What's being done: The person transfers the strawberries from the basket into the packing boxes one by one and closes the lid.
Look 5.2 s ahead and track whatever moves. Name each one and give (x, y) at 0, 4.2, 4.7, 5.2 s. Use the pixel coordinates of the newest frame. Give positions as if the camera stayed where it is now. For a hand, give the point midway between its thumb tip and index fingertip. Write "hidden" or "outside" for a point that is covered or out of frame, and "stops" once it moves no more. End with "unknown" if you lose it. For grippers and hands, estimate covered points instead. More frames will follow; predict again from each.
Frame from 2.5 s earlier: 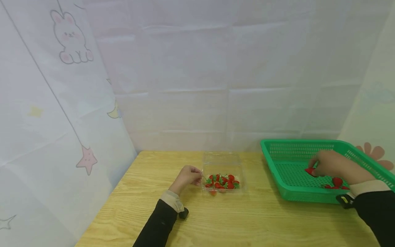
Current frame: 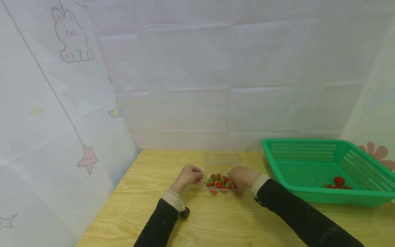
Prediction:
large red strawberry: hidden (324, 175) (290, 161) (246, 167)
right hand: (244, 188) (331, 175) (295, 162) (250, 167)

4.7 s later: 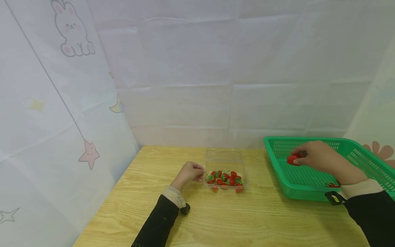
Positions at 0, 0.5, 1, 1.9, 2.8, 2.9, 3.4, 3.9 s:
large red strawberry: (293, 160) (248, 165) (223, 171) (214, 175) stops
right hand: (298, 161) (252, 165) (226, 172) (216, 175) (218, 176) (221, 174) (254, 169) (303, 166)

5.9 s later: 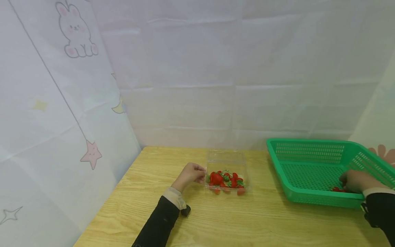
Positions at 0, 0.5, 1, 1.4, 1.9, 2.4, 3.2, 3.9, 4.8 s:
red strawberry: hidden hidden (329, 166) (297, 158) (252, 164) (233, 173) (225, 180) hidden (225, 182)

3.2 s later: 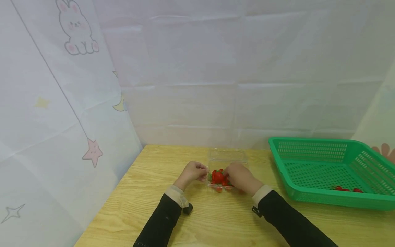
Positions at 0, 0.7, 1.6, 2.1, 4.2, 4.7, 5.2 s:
right hand: (231, 179) (231, 183) (238, 177) (275, 166) unknown

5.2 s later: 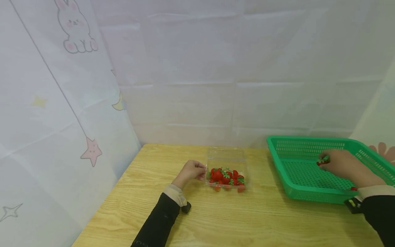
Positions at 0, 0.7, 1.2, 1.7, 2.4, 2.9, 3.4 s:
red strawberry with green leaves: hidden (270, 152) (240, 165) (235, 171) (236, 173) stops

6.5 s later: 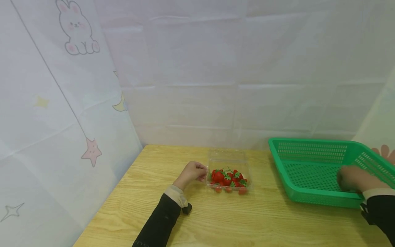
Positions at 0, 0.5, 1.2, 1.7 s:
small strawberry with green stem: hidden (317, 163) (259, 161) (239, 172)

